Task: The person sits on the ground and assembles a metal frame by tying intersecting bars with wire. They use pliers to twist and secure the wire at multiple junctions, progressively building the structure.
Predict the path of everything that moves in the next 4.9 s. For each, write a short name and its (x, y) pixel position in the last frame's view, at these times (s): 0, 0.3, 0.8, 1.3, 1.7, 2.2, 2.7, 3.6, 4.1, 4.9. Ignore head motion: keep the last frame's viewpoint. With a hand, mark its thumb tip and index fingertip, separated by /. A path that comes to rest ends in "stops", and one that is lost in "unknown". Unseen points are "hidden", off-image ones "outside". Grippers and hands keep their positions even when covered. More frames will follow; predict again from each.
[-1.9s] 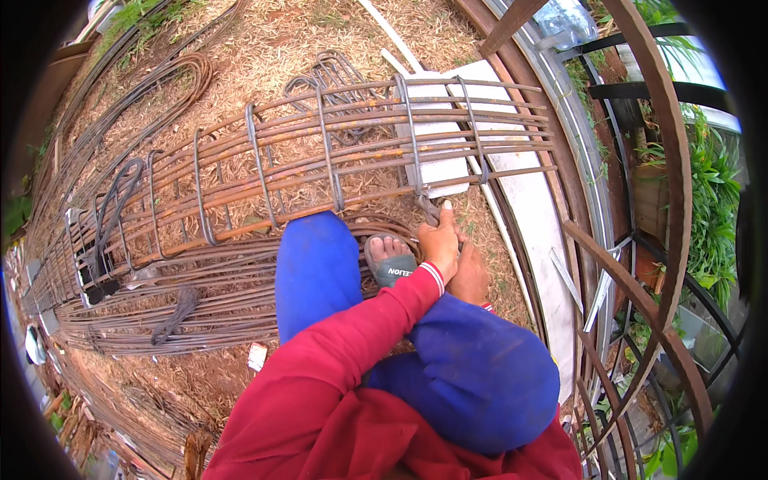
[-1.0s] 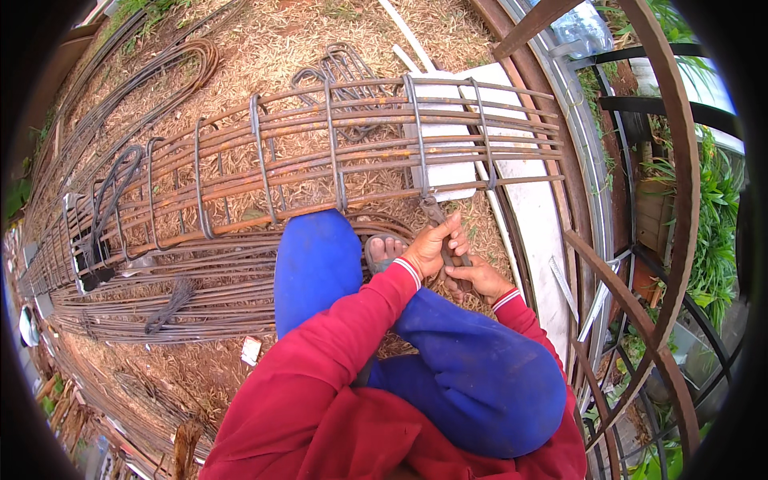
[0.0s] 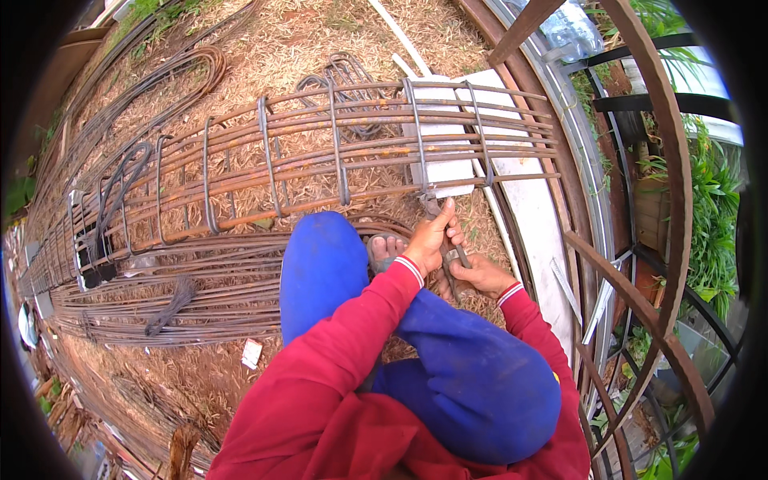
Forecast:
long-handled metal pliers: (449, 245) (461, 240) (452, 253) (410, 243) (416, 239) (466, 222) (466, 164) stops
thin tie wire: hidden hidden hidden (376, 184) (379, 185) (386, 202) (413, 213) (409, 217) (430, 122) (441, 119)
left hand: (448, 197)/(450, 223) (452, 192)/(457, 214) (442, 199)/(452, 217) (361, 170)/(388, 192) (379, 181)/(408, 184) (386, 199)/(397, 197) (408, 207)/(420, 207) (404, 186)/(414, 187) (382, 103)/(380, 98) (396, 87)/(393, 83)
right hand: (451, 267)/(442, 274) (450, 272)/(474, 253) (456, 291)/(456, 273) (445, 273)/(438, 271) (422, 257)/(440, 204) (459, 252)/(461, 227) (415, 232)/(409, 223) (425, 247)/(417, 234) (481, 162)/(474, 150) (501, 170)/(496, 162)

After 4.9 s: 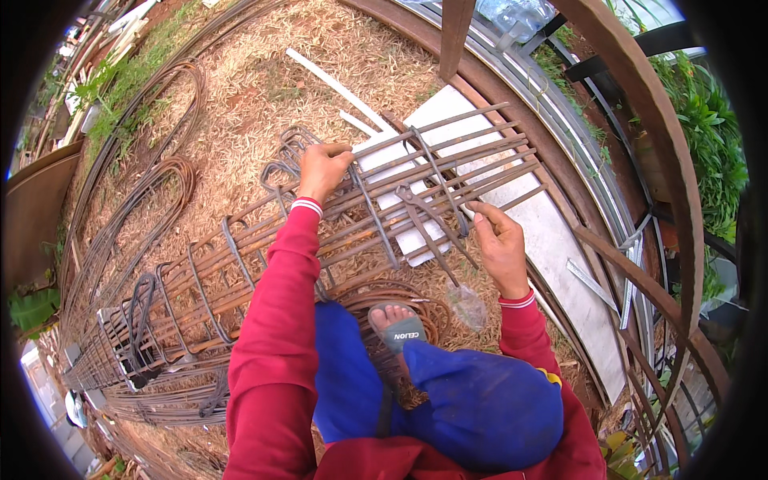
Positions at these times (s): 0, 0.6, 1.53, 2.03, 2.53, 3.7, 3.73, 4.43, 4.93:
thin tie wire: (402, 178) (351, 165) (348, 163) (347, 159) (351, 150) (358, 146) (358, 145) (361, 150) (364, 154)
left hand: (349, 155)/(346, 149) (321, 152)/(320, 163) (347, 155)/(343, 155) (348, 152)/(346, 153) (359, 163)/(345, 165) (359, 153)/(344, 166) (359, 153)/(343, 165) (354, 150)/(342, 158) (354, 149)/(342, 159)
right hand: (477, 217)/(470, 206) (385, 184)/(390, 191) (351, 192)/(353, 186) (350, 183)/(353, 180) (357, 143)/(356, 142) (373, 134)/(361, 133) (372, 133)/(360, 132) (369, 149)/(380, 150) (390, 175)/(389, 162)

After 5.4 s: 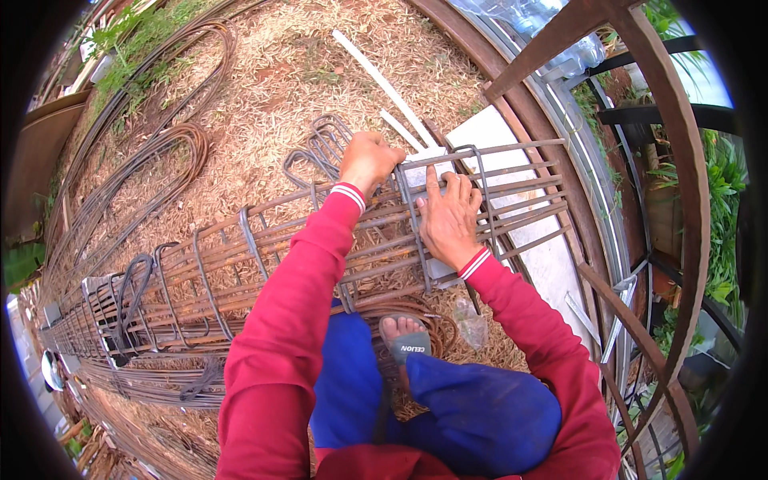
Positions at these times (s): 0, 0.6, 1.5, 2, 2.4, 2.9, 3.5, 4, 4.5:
thin tie wire: (410, 162) (410, 166) (391, 175) (389, 174) (393, 173) (395, 166) (388, 155) (376, 152) (378, 149)
left hand: (400, 153)/(386, 162) (401, 155)/(385, 162) (383, 179)/(380, 169) (378, 181)/(372, 173) (386, 177)/(382, 168) (388, 172)/(387, 167) (386, 173)/(384, 166) (388, 167)/(386, 161) (397, 161)/(383, 158)
right hand: (422, 200)/(434, 168) (423, 189)/(421, 176) (412, 188)/(416, 188) (412, 186)/(401, 186) (411, 184)/(398, 185) (411, 173)/(416, 173) (397, 139)/(401, 136) (380, 141)/(382, 136) (375, 148)/(377, 134)

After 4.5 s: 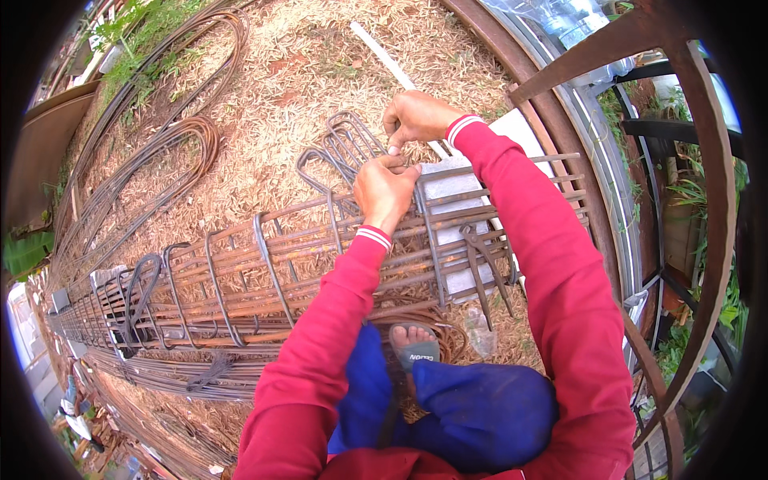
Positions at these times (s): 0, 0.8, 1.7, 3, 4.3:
long-handled metal pliers: (481, 260) (481, 260) (487, 268) (448, 117) (434, 106)
thin tie wire: (397, 155) (406, 163) (416, 184) (404, 141) (407, 145)
left hand: (417, 167)/(402, 163) (415, 166)/(408, 164) (469, 266)/(474, 197) (397, 116)/(408, 121) (419, 134)/(404, 116)
right hand: (393, 152)/(397, 137) (397, 152)/(408, 147) (505, 318)/(518, 291) (453, 88)/(441, 70) (426, 61)/(431, 71)

